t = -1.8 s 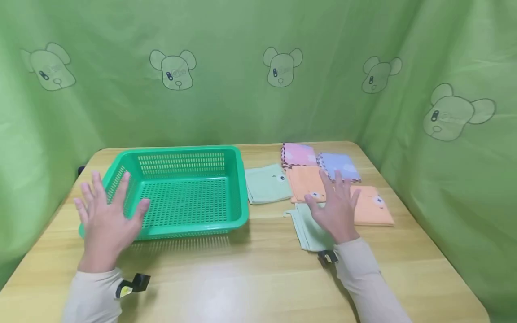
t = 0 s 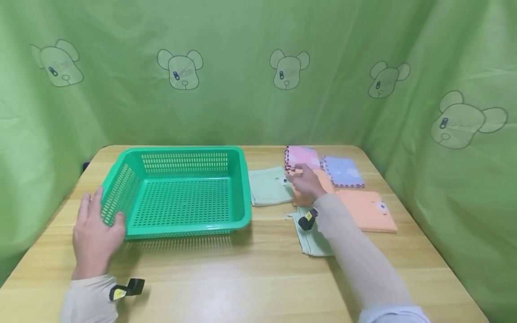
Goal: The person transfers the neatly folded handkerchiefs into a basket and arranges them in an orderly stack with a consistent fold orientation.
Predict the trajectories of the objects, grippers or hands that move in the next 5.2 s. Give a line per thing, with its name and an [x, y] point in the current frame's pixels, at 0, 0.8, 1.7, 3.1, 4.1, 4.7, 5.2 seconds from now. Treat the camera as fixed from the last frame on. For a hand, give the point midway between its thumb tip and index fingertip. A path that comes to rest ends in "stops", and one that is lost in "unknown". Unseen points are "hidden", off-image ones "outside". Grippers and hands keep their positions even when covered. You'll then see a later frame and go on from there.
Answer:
light green folded handkerchief: [271, 186] [271, 186] [269, 186] [271, 183] [274, 181] [276, 178] [277, 177]
left hand: [125, 199] [126, 200] [136, 198] [143, 205] stops
right hand: [303, 170] [298, 175] [298, 185] [297, 175] [299, 170] [300, 166] [300, 164]

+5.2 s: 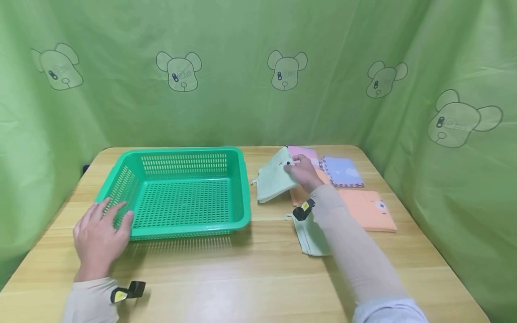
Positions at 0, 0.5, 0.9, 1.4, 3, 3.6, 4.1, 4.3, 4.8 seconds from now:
light green folded handkerchief: [276, 177] [277, 176] [276, 174] [274, 172] [271, 165] [271, 159] [271, 155] [271, 153] [270, 150]
right hand: [298, 164] [299, 162] [298, 161] [297, 158] [294, 150] [295, 143] [295, 139] [295, 138] [294, 134]

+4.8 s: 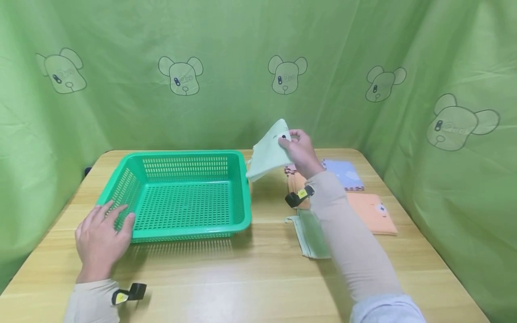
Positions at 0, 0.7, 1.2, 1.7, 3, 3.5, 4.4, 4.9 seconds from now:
light green folded handkerchief: [270, 153] [264, 147] [256, 148] [250, 150] [230, 159] [224, 164] [214, 171] [209, 175]
right hand: [294, 137] [287, 132] [279, 132] [272, 134] [254, 143] [247, 147] [236, 154] [231, 159]

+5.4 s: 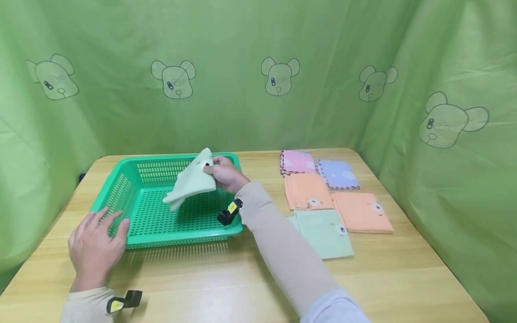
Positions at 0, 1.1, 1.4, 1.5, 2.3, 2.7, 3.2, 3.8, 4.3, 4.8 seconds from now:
light green folded handkerchief: [193, 180] [193, 203] [192, 205] [193, 205] [197, 206] stops
right hand: [218, 166] [219, 193] [220, 194] [221, 192] [224, 184] [224, 182] [224, 181] [226, 171] [236, 160] [260, 157]

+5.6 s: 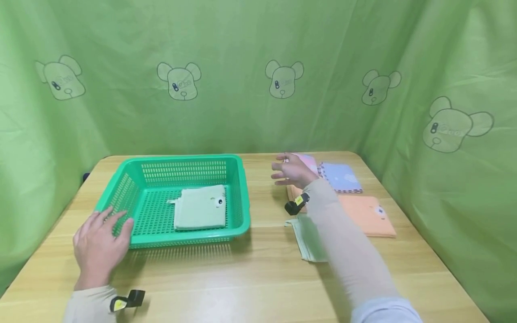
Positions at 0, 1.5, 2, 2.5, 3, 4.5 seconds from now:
right hand: [286, 162] [323, 172] [332, 178] [338, 183] [336, 188] [333, 187]

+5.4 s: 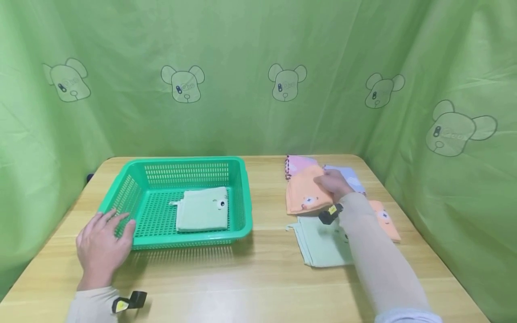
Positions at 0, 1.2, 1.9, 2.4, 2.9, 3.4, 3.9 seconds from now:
orange folded handkerchief: [309, 190] [303, 185] [296, 181] [290, 178] [286, 174] [283, 170] [279, 166]
right hand: [327, 179] [320, 169] [313, 166] [307, 163] [304, 159] [301, 155] [298, 151]

